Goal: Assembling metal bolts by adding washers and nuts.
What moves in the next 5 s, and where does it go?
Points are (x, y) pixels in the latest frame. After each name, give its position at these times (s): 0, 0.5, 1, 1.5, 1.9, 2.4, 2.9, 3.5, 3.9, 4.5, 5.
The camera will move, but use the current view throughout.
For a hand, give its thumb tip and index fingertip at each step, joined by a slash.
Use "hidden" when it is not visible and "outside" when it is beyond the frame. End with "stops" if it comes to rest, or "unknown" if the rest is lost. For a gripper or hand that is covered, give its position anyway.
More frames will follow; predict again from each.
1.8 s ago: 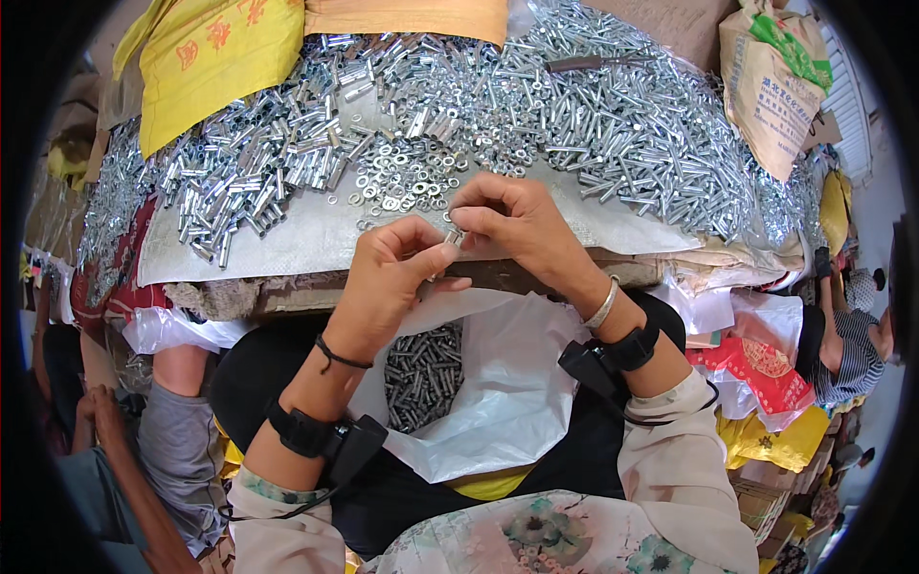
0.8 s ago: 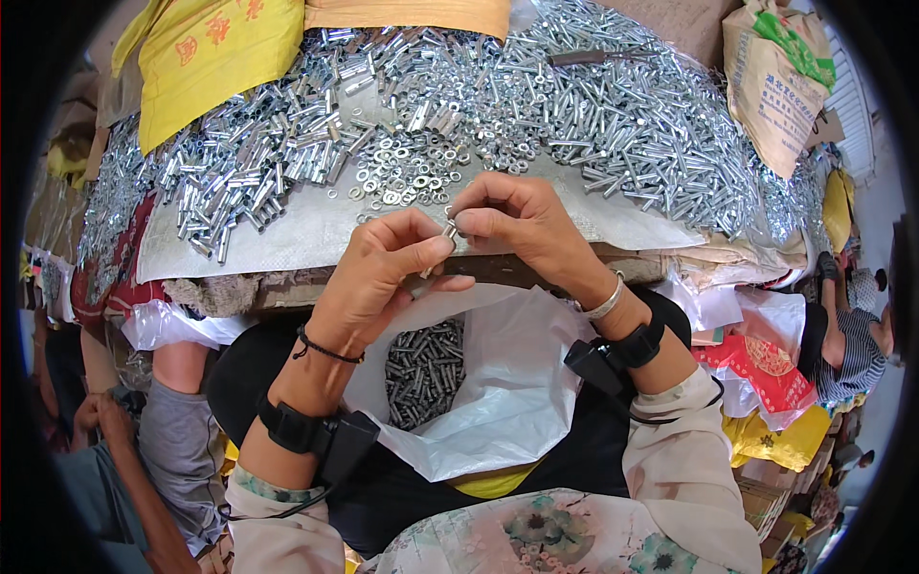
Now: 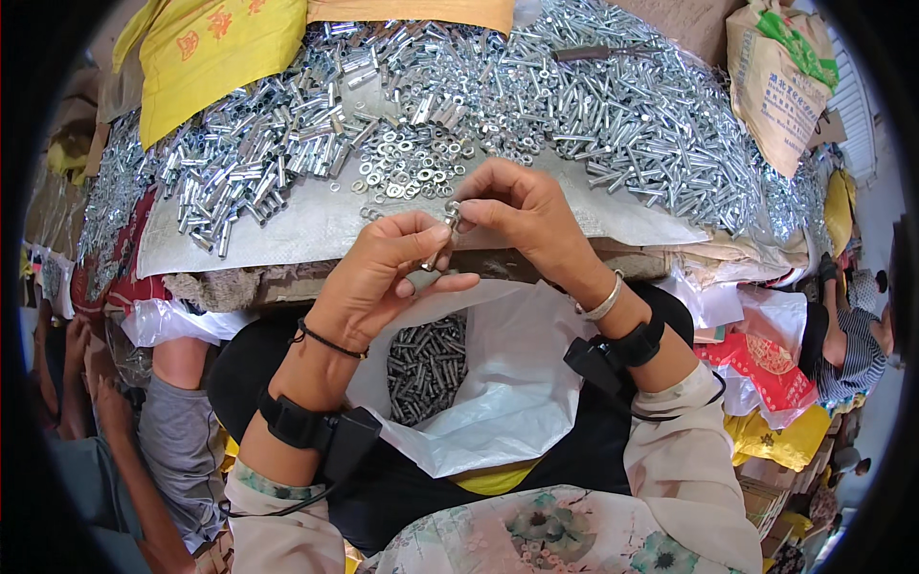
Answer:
silver bolt with sleeve: (439, 250) (427, 219) hidden hidden hidden hidden hidden hidden hidden hidden hidden
silver metal sleeve: hidden hidden hidden hidden hidden hidden (325, 150) (368, 162) (407, 198) (381, 204) (304, 189)
silver threaded bolt: hidden hidden hidden hidden hidden hidden hidden (455, 173) (451, 175) (392, 209) (300, 186)
left hand: (444, 229)/(444, 241) (435, 213)/(429, 216) (431, 361)/(445, 302) (413, 298)/(418, 253) (406, 249)/(397, 225) (322, 162)/(302, 155) (329, 156)/(321, 147) (375, 171)/(381, 179) (405, 197)/(417, 195) (357, 197)/(367, 200) (283, 177)/(311, 178)
right hand: (467, 202)/(464, 200) (412, 449)/(373, 371) (514, 169)/(521, 137) (611, 98)/(626, 84) (601, 122)/(604, 105) (563, 137)/(562, 125) (545, 113)/(549, 106) (461, 163)/(441, 144) (460, 167)/(447, 154) (410, 224)/(419, 219) (427, 223)/(420, 210)

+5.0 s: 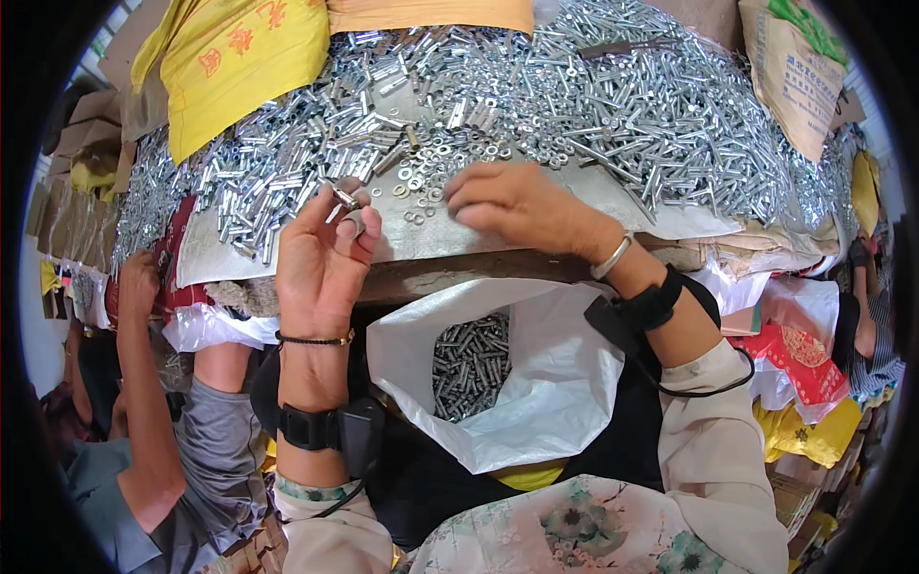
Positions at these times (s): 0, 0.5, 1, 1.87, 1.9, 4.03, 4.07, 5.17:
silver metal sleeve: (345, 197) (345, 205) (399, 215) (419, 229) (417, 228) (484, 243) (483, 242) (476, 255)
silver threaded bolt: (340, 194) (339, 198) (394, 203) (419, 222) (417, 221) (488, 221) (486, 221) (487, 234)
small metal washer: hidden hidden hidden (505, 182) (503, 184) (489, 212) (488, 212) (490, 229)
small hex nut: hidden hidden hidden hidden hidden (492, 200) (490, 199) (495, 220)
left hand: (323, 186)/(351, 186) (324, 184)/(351, 185) (390, 192)/(406, 201) (426, 206)/(430, 216) (421, 204)/(426, 215) (488, 225)/(491, 238) (487, 225)/(490, 238) (489, 237)/(488, 243)
right hand: (468, 225)/(461, 212) (440, 199)/(431, 186) (464, 188)/(468, 187) (521, 194)/(521, 179) (520, 196)/(519, 183) (505, 199)/(499, 187) (506, 201)/(501, 190) (503, 216)/(491, 211)

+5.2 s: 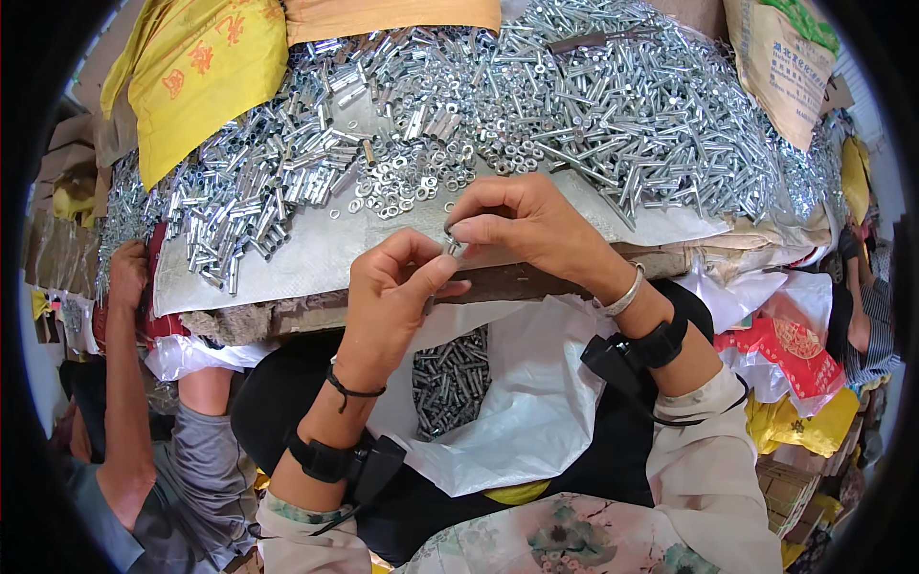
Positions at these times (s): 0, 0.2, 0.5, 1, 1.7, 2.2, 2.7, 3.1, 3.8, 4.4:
silver threaded bolt: (449, 257) (443, 252) (420, 240) hidden hidden hidden hidden hidden hidden hidden
small hex nut: (457, 241) (446, 242) (420, 228) hidden hidden hidden hidden hidden hidden hidden
silver metal sleeve: hidden hidden hidden hidden hidden hidden (312, 157) (384, 213) (424, 237) (454, 249)
left hand: (451, 260)/(451, 266) (446, 257)/(443, 260) (420, 255)/(417, 257) (383, 263)/(374, 274) (346, 181)/(341, 177) (349, 167)/(339, 165) (336, 163)/(332, 168) (385, 207)/(390, 207) (422, 233)/(432, 235) (450, 251)/(458, 250)
right hand: (465, 237)/(453, 231) (435, 267)/(431, 238) (412, 406)/(373, 338) (419, 213)/(426, 205) (437, 206)/(441, 209) (609, 240)/(608, 244) (738, 339)/(740, 340) (616, 179)/(621, 173) (520, 166)/(525, 156) (468, 191)/(459, 174)

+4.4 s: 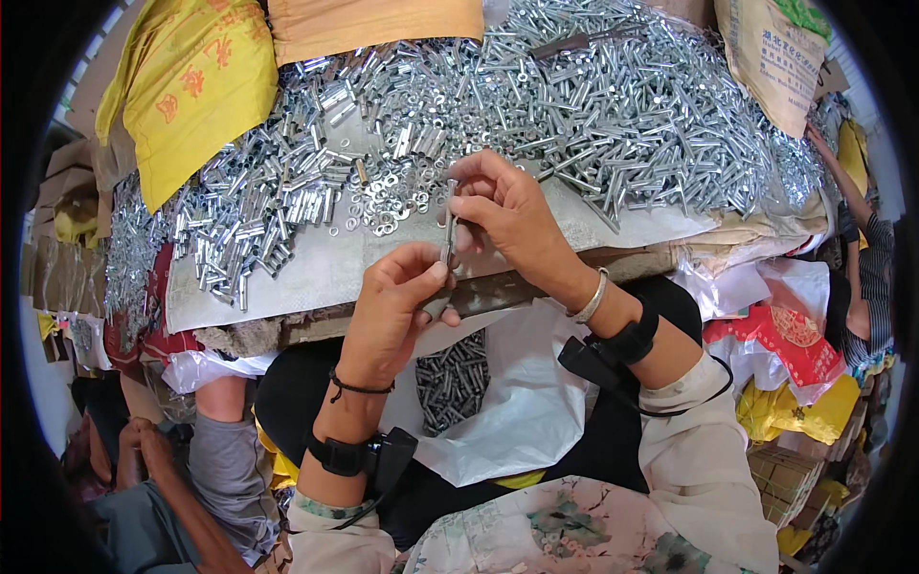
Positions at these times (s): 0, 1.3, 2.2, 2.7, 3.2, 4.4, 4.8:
silver metal sleeve: (445, 260) (398, 268) (386, 260) (407, 266) (413, 271) (424, 268) (434, 266)
silver threaded bolt: (451, 215) (399, 251) (389, 252) (409, 256) (413, 255) (424, 245) (434, 240)
left hand: (441, 262)/(448, 260) (407, 249)/(416, 260) (389, 233)/(392, 237) (406, 234)/(412, 244) (414, 237)/(418, 250) (431, 246)/(433, 254) (441, 242)/(441, 249)
right hand: (455, 206)/(446, 189) (426, 245)/(427, 234) (675, 273)/(677, 270) (613, 252)/(622, 246) (466, 183)/(470, 171) (502, 201)/(500, 189) (481, 199)/(485, 192)

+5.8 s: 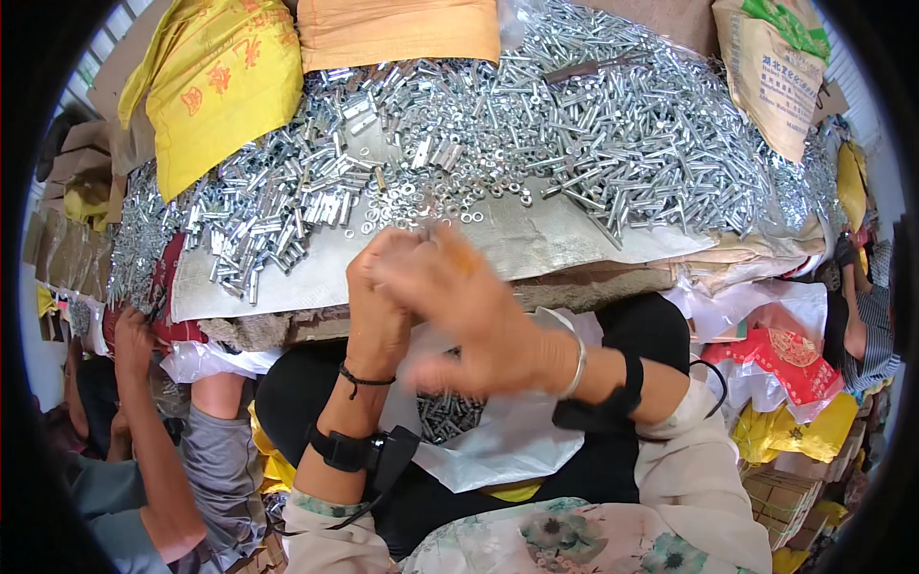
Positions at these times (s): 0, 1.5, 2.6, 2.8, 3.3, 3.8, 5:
silver metal sleeve: hidden (331, 212) (438, 256) (426, 257) (426, 262) (445, 275) (441, 279)
silver threaded bolt: hidden hidden (459, 244) (456, 257) (422, 257) (446, 260) (444, 257)
left hand: (435, 253)/(432, 255) (343, 201)/(341, 215) (440, 261)/(448, 247) (437, 256)/(445, 251) (409, 229)/(431, 249) (449, 253)/(456, 271) (451, 252)/(451, 258)
right hand: (404, 352)/(391, 279) (498, 222)/(500, 216) (482, 248)/(489, 239) (484, 255)/(489, 246) (453, 216)/(455, 206) (458, 241)/(457, 230) (523, 204)/(523, 193)

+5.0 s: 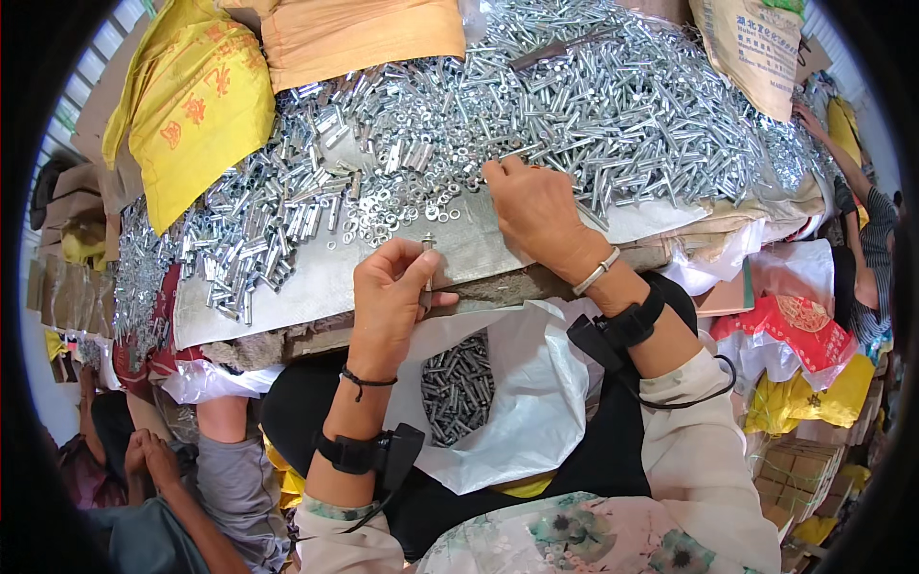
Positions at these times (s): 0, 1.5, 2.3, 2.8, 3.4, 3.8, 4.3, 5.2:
silver metal sleeve: (428, 280) (431, 296) (427, 279) (432, 293) (430, 284) (429, 285) (413, 294) hidden
silver threaded bolt: (428, 258) (438, 284) (431, 262) (437, 278) (434, 269) (435, 265) (421, 281) hidden
flat metal washer: (428, 243) (445, 274) (434, 252) (444, 268) (437, 260) hidden hidden hidden
small hex nut: hidden (449, 265) (434, 242) (446, 260) (440, 245) (440, 251) (429, 269) hidden
left hand: (434, 253)/(436, 259) (436, 279)/(440, 279) (430, 260)/(433, 266) (436, 272)/(440, 273) (435, 270)/(436, 269) (438, 268)/(440, 267) (428, 275)/(425, 275) (369, 209)/(364, 206)
right hand: (505, 196)/(504, 185) (459, 263)/(449, 255) (444, 237)/(435, 230) (458, 250)/(448, 247) (451, 244)/(442, 238) (441, 242)/(441, 233) (496, 227)/(482, 199) (545, 186)/(545, 181)

